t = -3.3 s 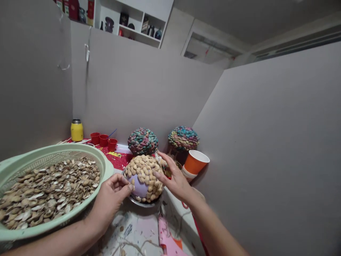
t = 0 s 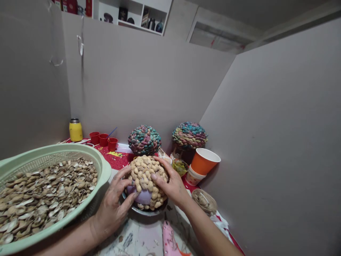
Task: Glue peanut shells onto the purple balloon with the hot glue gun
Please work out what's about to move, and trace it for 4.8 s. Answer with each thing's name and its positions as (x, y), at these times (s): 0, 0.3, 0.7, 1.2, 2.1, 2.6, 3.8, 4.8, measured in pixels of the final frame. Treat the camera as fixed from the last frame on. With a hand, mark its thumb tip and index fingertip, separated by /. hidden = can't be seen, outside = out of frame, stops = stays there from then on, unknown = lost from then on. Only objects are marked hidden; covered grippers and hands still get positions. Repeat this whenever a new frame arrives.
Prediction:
pink hot glue gun: (170, 244) (170, 244) (170, 244) (170, 244) (170, 244) (170, 244) outside outside
left hand: (130, 191)/(134, 185) (132, 190)/(135, 184) (130, 194)/(134, 184) (132, 186)/(128, 166) (126, 182)/(125, 164) (129, 213)/(136, 193) (134, 207)/(138, 188) (131, 207)/(137, 189)
right hand: (153, 175)/(153, 159) (153, 175)/(153, 159) (153, 175)/(153, 160) (154, 175)/(153, 159) (154, 175)/(154, 158) (161, 166)/(161, 152) outside outside

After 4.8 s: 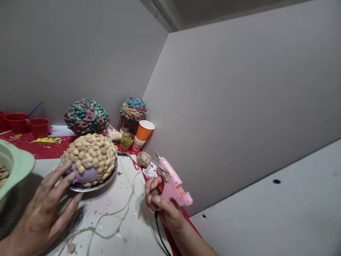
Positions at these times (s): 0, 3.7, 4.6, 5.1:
pink hot glue gun: (172, 183) (159, 175) (160, 191) (156, 199)
translucent glue stick: hidden (34, 101) (121, 180) (103, 192)
left hand: (74, 196)/(73, 176) outside (88, 165)/(90, 170) (140, 206)/(136, 206)
right hand: (156, 199)/(153, 190) (146, 181)/(138, 178) (147, 199)/(144, 210) (142, 212)/(142, 221)

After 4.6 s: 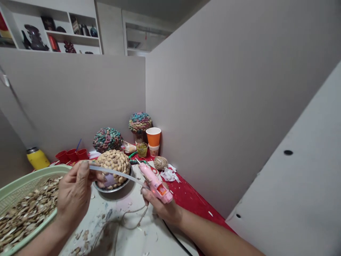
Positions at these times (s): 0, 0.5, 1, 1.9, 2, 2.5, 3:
pink hot glue gun: (156, 183) (152, 189) (149, 181) (148, 173) stops
translucent glue stick: (113, 172) (109, 182) (151, 221) (156, 222) (156, 222) (153, 231) (153, 230)
left hand: (91, 164)/(97, 168) (134, 191)/(135, 193) (144, 239)/(151, 231) (151, 222)/(159, 211) (152, 221)/(158, 210) (147, 211)/(155, 202) (149, 208)/(155, 199)
right hand: (144, 189)/(149, 201) (139, 197)/(146, 208) (139, 189)/(145, 191) (142, 184)/(147, 183) (143, 183)/(147, 182) (142, 184)/(145, 182) (142, 184)/(145, 179)

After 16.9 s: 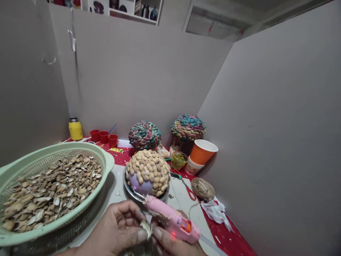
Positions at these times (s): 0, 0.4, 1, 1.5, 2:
pink hot glue gun: (170, 218) (191, 200) (191, 247) (182, 249) outside
translucent glue stick: (213, 246) (240, 242) hidden hidden hidden
pale peanut shell half: (145, 229) (136, 206) (140, 214) (141, 219) (141, 220)
left hand: (146, 234)/(141, 223) (140, 210)/(135, 205) (141, 215)/(140, 208) (141, 222)/(140, 213) (141, 222)/(140, 213)
right hand: (155, 227)/(157, 240) (172, 206)/(172, 223) outside/(172, 255) outside outside

